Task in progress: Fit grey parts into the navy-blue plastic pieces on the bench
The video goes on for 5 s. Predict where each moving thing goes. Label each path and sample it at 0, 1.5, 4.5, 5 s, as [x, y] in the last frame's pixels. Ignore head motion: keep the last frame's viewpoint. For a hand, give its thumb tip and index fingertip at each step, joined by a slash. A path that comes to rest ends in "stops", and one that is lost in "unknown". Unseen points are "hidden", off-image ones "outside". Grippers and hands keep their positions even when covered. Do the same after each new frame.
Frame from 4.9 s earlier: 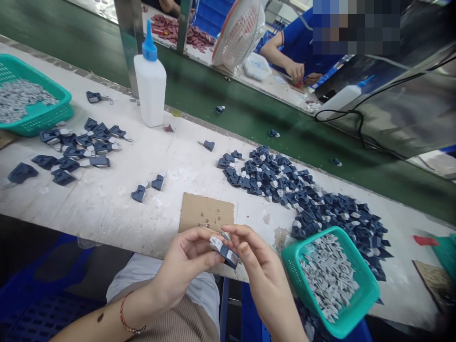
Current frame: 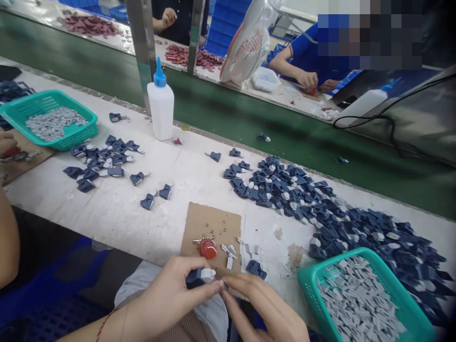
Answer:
navy-blue plastic piece with grey tip: [199, 277] [205, 254] hidden [211, 113]
small grey plastic insert: [222, 283] [216, 257] hidden hidden
left hand: [223, 279]/[214, 292] [214, 262]/[210, 251] [233, 110]/[226, 108] [261, 132]/[252, 132]
right hand: [229, 293]/[224, 285] [220, 258]/[219, 261] unknown

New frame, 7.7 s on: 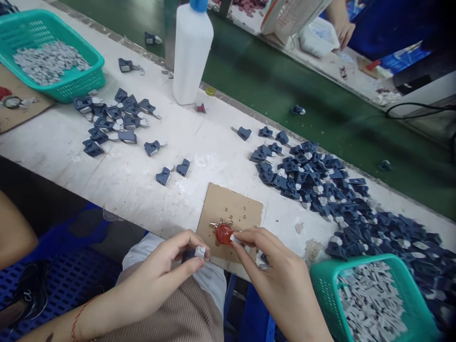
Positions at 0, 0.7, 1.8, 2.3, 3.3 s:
navy-blue plastic piece with grey tip: [195, 253] [218, 246] [236, 259] [235, 259] [263, 260]
small grey plastic insert: [234, 237] [258, 242] [247, 268] [243, 262] hidden
left hand: [204, 256]/[207, 258] [225, 234]/[215, 229] [238, 258]/[246, 248] [236, 259]/[250, 251] [278, 271]/[281, 260]
right hand: [239, 241]/[235, 242] [260, 243]/[258, 239] [253, 276]/[251, 273] [248, 269]/[245, 272] [280, 249]/[268, 233]

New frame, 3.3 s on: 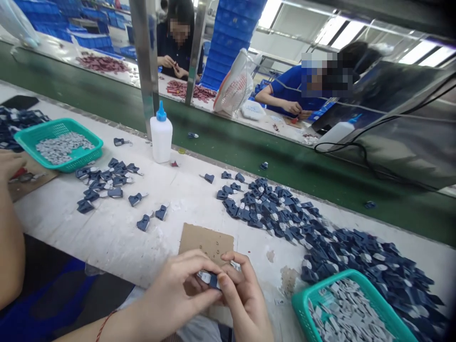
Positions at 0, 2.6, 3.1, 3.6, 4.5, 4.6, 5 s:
navy-blue plastic piece with grey tip: [209, 279] hidden [169, 136] stops
navy-blue plastic piece with grey tip: hidden [216, 150] [213, 146] [209, 178] [195, 193] [195, 201] [184, 226]
left hand: [226, 290]/[230, 280] [204, 118]/[198, 117] [220, 149]/[215, 147] [223, 180]/[220, 179] [211, 195]/[209, 194] [212, 203]/[210, 203] [199, 227]/[195, 229]

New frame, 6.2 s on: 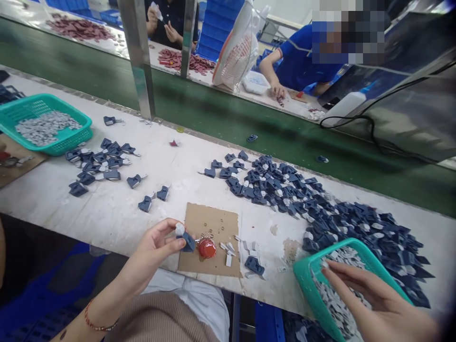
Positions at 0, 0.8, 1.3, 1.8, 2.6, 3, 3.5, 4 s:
navy-blue plastic piece with grey tip: [185, 238] [195, 254] [217, 254] [216, 256] [221, 259] [221, 261] [224, 260] [230, 263]
small grey plastic insert: hidden [211, 249] [223, 256] [220, 260] [226, 266] [228, 268] hidden hidden
left hand: [188, 236]/[185, 231] [192, 258]/[188, 249] [217, 259]/[207, 244] [218, 262]/[210, 252] [222, 263]/[207, 249] [221, 264]/[208, 248] [226, 264]/[218, 251] [235, 267]/[227, 256]

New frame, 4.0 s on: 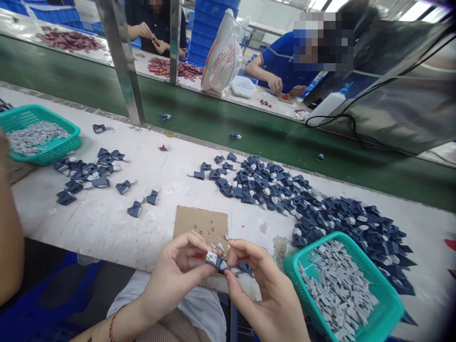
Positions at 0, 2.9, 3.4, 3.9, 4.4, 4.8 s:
navy-blue plastic piece with grey tip: hidden [284, 137] [272, 136] [262, 173] [215, 238] [250, 274]
small grey plastic insert: hidden hidden hidden hidden [349, 259] [286, 294]
left hand: [219, 264]/[211, 253] [260, 136]/[256, 134] [272, 139]/[269, 137] [253, 175]/[250, 172] [231, 239]/[218, 245] [282, 283]/[277, 289]
right hand: [230, 267]/[230, 244] [368, 194]/[352, 190] [388, 210]/[387, 200] [339, 258]/[323, 254] [353, 263]/[341, 258] [288, 296]/[285, 291]

